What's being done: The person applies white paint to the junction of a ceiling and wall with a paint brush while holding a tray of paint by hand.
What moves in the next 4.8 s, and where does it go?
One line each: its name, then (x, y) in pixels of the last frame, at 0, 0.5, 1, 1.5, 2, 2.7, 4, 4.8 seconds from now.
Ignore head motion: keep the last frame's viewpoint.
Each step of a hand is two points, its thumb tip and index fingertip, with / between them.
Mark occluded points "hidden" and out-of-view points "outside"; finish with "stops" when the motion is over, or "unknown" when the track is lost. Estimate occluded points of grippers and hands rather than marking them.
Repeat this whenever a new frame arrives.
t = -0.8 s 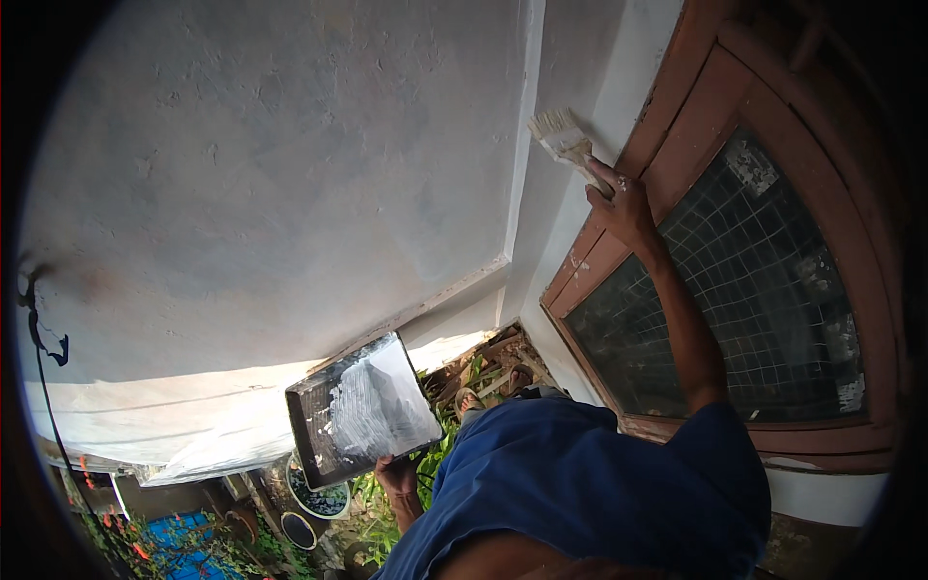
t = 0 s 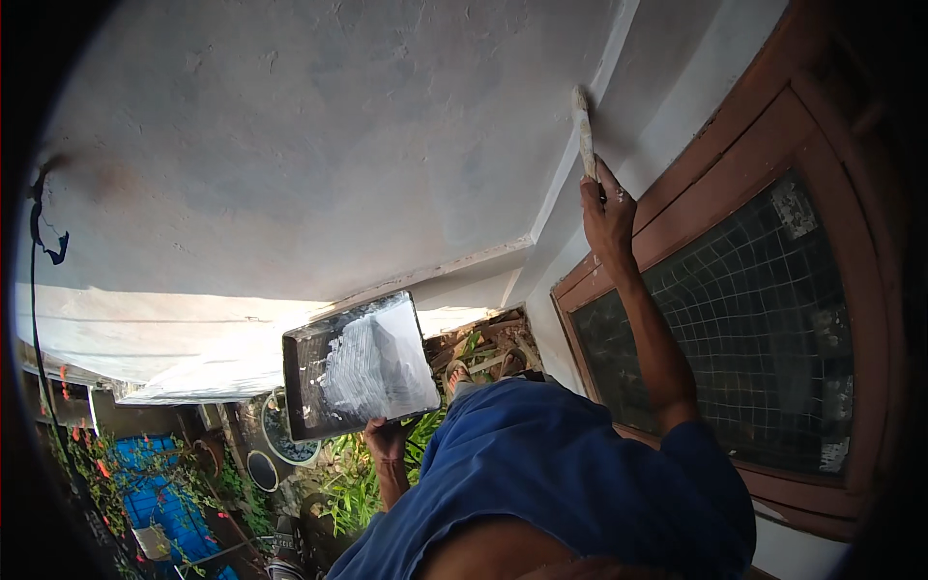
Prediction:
wide paint brush with pale handle: (586, 138) (488, 284) (502, 262) (507, 232) (498, 226) (399, 266) (369, 215) (358, 205)
black paint tray with white paint: (360, 365) (355, 373) (353, 381) (354, 379) (354, 374) (354, 384) (378, 437) (385, 437)
left hand: (381, 421)/(381, 397) (381, 425)/(382, 404) (381, 430)/(382, 409) (379, 430)/(382, 407) (379, 428)/(385, 407) (394, 424)/(397, 405) (425, 441)/(419, 433) (432, 436)/(428, 434)
right hand: (588, 180)/(590, 162) (499, 306)/(503, 285) (503, 282)/(508, 279) (512, 267)/(516, 262) (507, 250)/(509, 257) (436, 277)/(428, 262) (396, 213)/(388, 203) (381, 201)/(378, 198)

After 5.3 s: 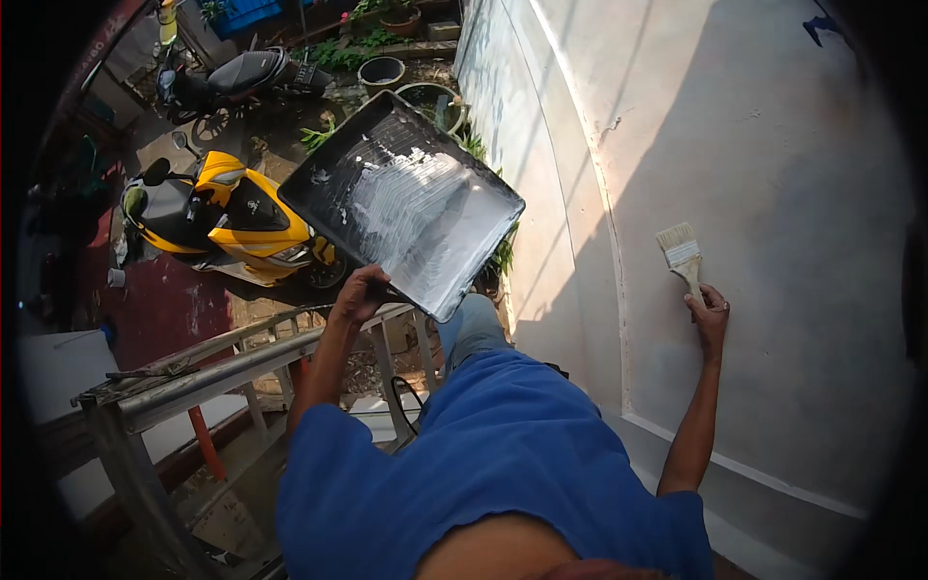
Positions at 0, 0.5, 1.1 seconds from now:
wide paint brush with pale handle: (684, 260) (671, 264) (628, 264)
left hand: (386, 274)/(388, 275) (362, 276)/(369, 274) (376, 277)/(378, 276)
right hand: (689, 295)/(695, 287) (675, 302)/(681, 293) (634, 290)/(633, 284)

